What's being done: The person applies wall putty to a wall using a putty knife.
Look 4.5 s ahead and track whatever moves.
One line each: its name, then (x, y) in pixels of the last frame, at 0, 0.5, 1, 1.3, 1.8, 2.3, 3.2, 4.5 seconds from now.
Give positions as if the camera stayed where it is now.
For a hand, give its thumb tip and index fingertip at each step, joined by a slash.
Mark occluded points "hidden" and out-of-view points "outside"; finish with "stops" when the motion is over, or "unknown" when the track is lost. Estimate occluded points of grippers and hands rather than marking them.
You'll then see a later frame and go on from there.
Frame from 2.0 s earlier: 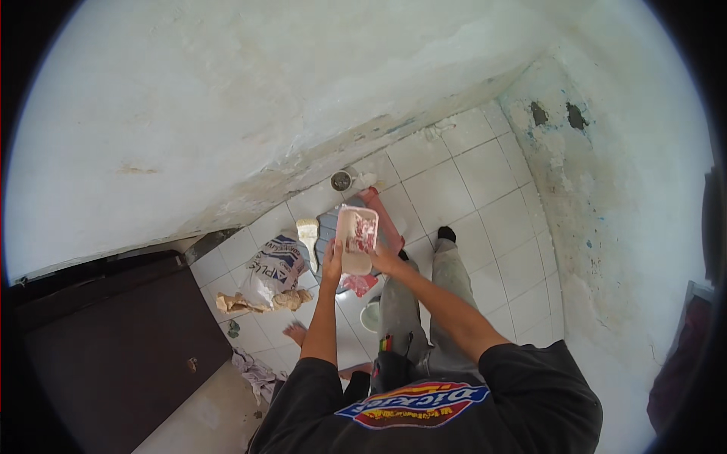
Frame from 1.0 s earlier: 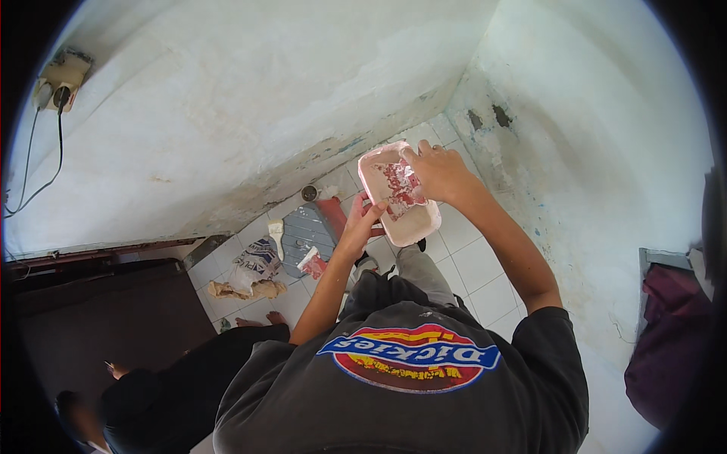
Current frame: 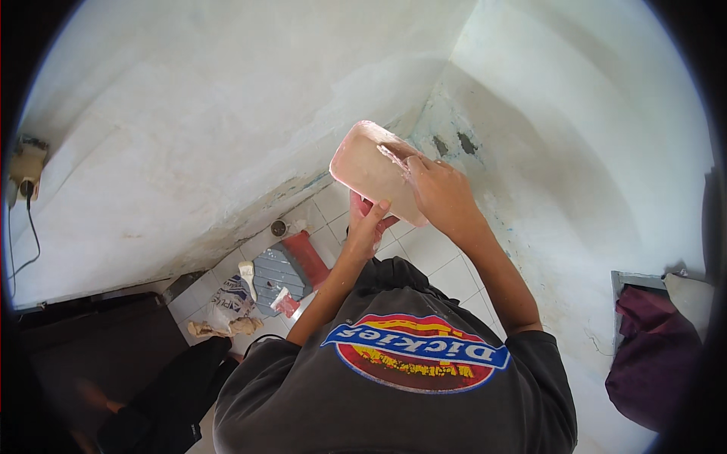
pink plastic putty tub: (377, 173) (359, 141) (367, 147) (365, 148) (382, 132) (402, 136) (391, 132) (401, 138)
wide red putty knife: (394, 158) (360, 123) (370, 106) (385, 90) (419, 141) (431, 120) (426, 125) (443, 101)
left hand: (384, 197)/(373, 174) (356, 157)/(354, 144) (334, 126)/(358, 128) (341, 112)/(368, 120) (368, 100)/(390, 111) (376, 123)/(384, 124) (361, 118)/(382, 122) (390, 121)/(372, 123)
right hand: (416, 178)/(416, 168) (375, 134)/(383, 127) (389, 99)/(403, 90) (405, 90)/(411, 85) (441, 143)/(437, 130) (448, 107)/(441, 108) (464, 123)/(455, 113) (452, 90)/(461, 87)

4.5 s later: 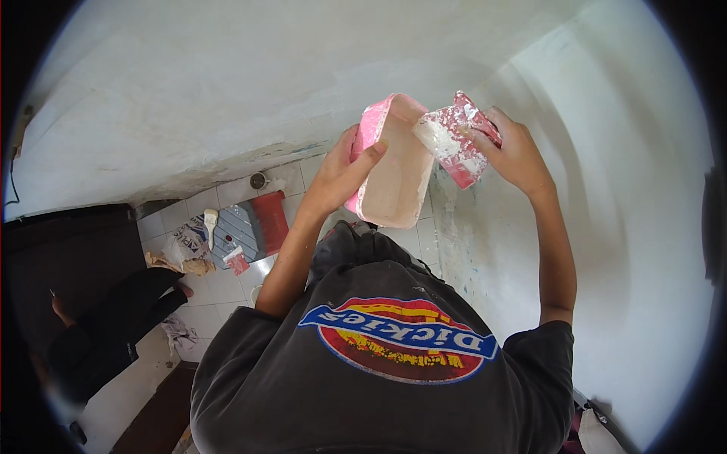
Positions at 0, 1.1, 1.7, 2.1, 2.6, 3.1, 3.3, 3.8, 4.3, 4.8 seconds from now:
pink plastic putty tub: (392, 161) (362, 153) (339, 155) (335, 153) (325, 157) (292, 152) (284, 155) (285, 154) (284, 158) (279, 163)
wide red putty knife: (458, 138) (424, 160) (358, 193) (360, 192) (394, 142) (491, 13) outside outside outside outside
left hand: (383, 143)/(370, 129) (356, 125)/(354, 123) (334, 129)/(332, 129) (323, 132)/(325, 126) (296, 140)/(313, 133) (262, 144)/(281, 131) (255, 148)/(272, 134) (254, 144)/(276, 131) (250, 151)/(274, 136) (244, 159)/(267, 141)
right hand: (474, 132)/(487, 130) (423, 146)/(429, 141) (360, 180)/(362, 172) (374, 176)/(369, 174) (403, 155)/(398, 140) (463, 26)/(478, 16) (405, 17)/outside (430, 9)/outside outside outside

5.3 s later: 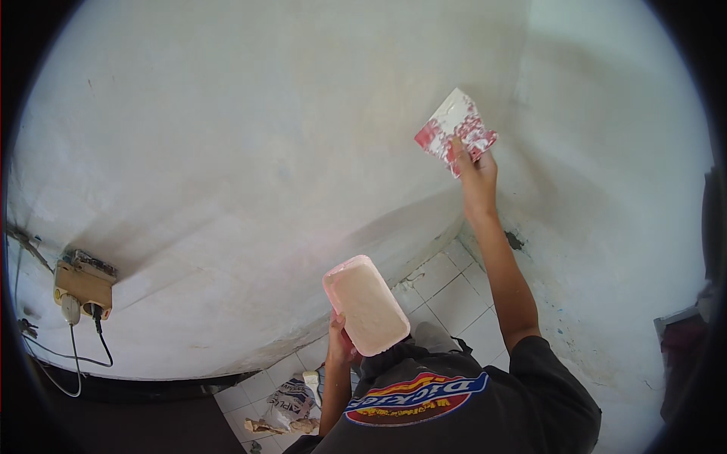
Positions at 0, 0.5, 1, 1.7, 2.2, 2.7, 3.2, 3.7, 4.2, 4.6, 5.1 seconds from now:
pink plastic putty tub: (366, 305) (377, 303) (381, 302) (386, 306) (386, 305) (380, 304) (375, 311) (373, 304) (375, 306) (373, 308) (384, 309)
wide red putty knife: (456, 131) (483, 61) (422, 105) (420, 94) (414, 94) (421, 86) (437, 100) (405, 274) (405, 279) (433, 284) (421, 257)
left hand: (340, 315)/(347, 296) (350, 315)/(363, 298) (356, 315)/(366, 300) (363, 322)/(371, 304) (362, 322)/(373, 304) (353, 322)/(364, 303) (350, 324)/(358, 304) (347, 309)/(351, 289) (344, 309)/(351, 293) (342, 309)/(353, 296) (363, 304)/(357, 293)
right hand: (451, 149)/(450, 140) (482, 80)/(481, 64) (438, 126)/(425, 103) (430, 122)/(420, 97) (423, 123)/(413, 98) (430, 123)/(423, 92) (443, 137)/(440, 109) (417, 253)/(410, 254) (428, 282)/(419, 280) (454, 286)/(445, 283) (427, 242)/(431, 235)

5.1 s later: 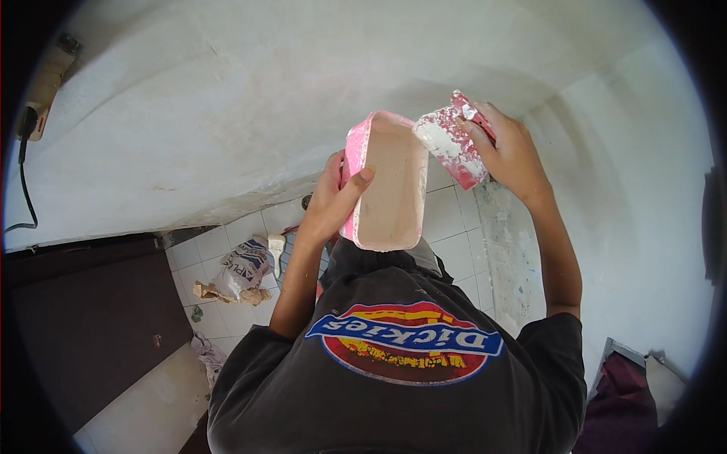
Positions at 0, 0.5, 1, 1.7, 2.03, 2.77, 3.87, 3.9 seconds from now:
pink plastic putty tub: (386, 182) (388, 175) (388, 182) (383, 176) (367, 179) (371, 177) (364, 173) (366, 174)
wide red putty knife: (456, 138) (452, 149) (443, 178) (420, 209) (418, 200) (499, 96) outside outside
left hand: (368, 166)/(358, 154) (377, 154)/(363, 146) (382, 159)/(366, 152) (355, 159)/(365, 155) (332, 173)/(357, 164) (333, 182)/(355, 168) (336, 180)/(343, 158) (336, 180)/(344, 158)
right hand: (470, 125)/(475, 121) (457, 128)/(460, 122) (439, 157)/(442, 152) (415, 187)/(412, 179) (425, 173)/(417, 172) (515, 103)/(503, 90) (515, 9)/outside (508, 7)/outside

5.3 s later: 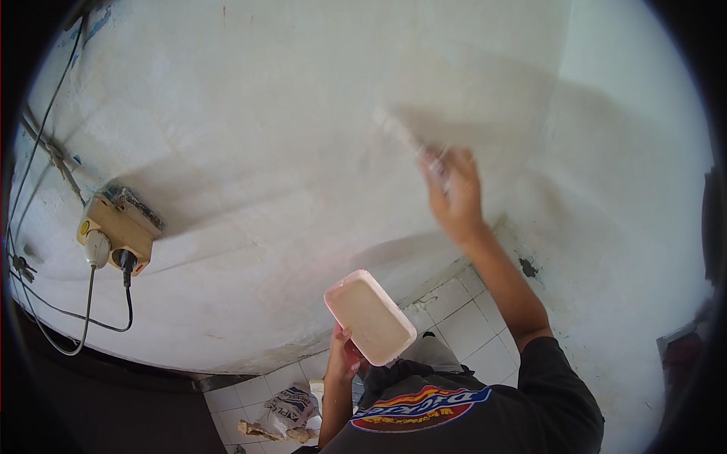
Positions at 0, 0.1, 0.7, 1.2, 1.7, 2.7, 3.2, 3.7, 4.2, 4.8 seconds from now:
pink plastic putty tub: (370, 318) (371, 317) (369, 321) (365, 323) (364, 324) (361, 327) (360, 328) (361, 326) (361, 325) (366, 321)
wide red putty knife: (411, 141) (426, 83) (411, 77) (418, 82) (424, 88) (401, 135) (413, 158) (399, 157) (381, 159) (377, 120)
right hand: (426, 167)/(418, 136) (432, 137)/(424, 104) (429, 120)/(414, 82) (435, 124)/(417, 88) (442, 127)/(424, 96) (421, 177)/(399, 139) (422, 189)/(410, 161) (410, 193)/(395, 162) (400, 189)/(381, 159) (401, 157)/(380, 126)

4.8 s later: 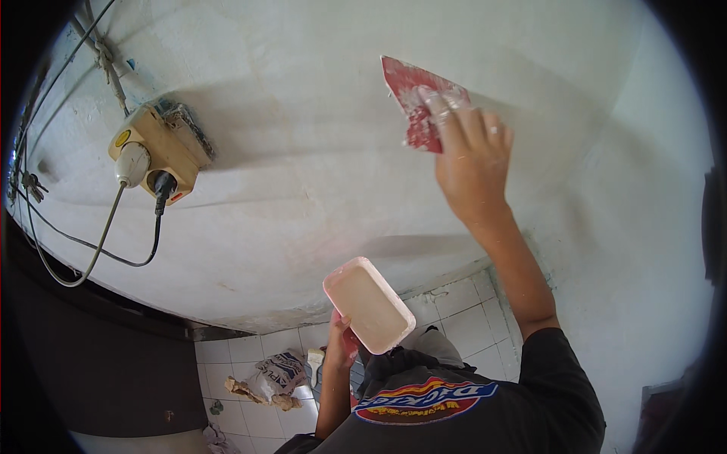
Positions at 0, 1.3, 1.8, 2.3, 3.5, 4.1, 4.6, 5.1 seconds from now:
pink plastic putty tub: (369, 305) (400, 300) (415, 314) (426, 314) (434, 303) (462, 298) (449, 310) (467, 309)
wide red putty knife: (424, 101) (477, 102) (508, 124) (500, 129) (504, 205) (518, 255) (519, 292) (512, 282)
left hand: (347, 316)/(351, 297) (378, 315)/(379, 292) (396, 329)/(396, 309) (411, 330)/(405, 307) (415, 317)/(410, 294) (440, 305)/(433, 284) (426, 318)/(429, 303) (447, 317)/(437, 295)
right hand: (443, 145)/(426, 108) (503, 116)/(487, 90) (525, 138)/(513, 112) (520, 136)/(509, 112) (511, 199)/(501, 194) (530, 259)/(522, 254) (536, 295)/(528, 292) (525, 266)/(513, 262)

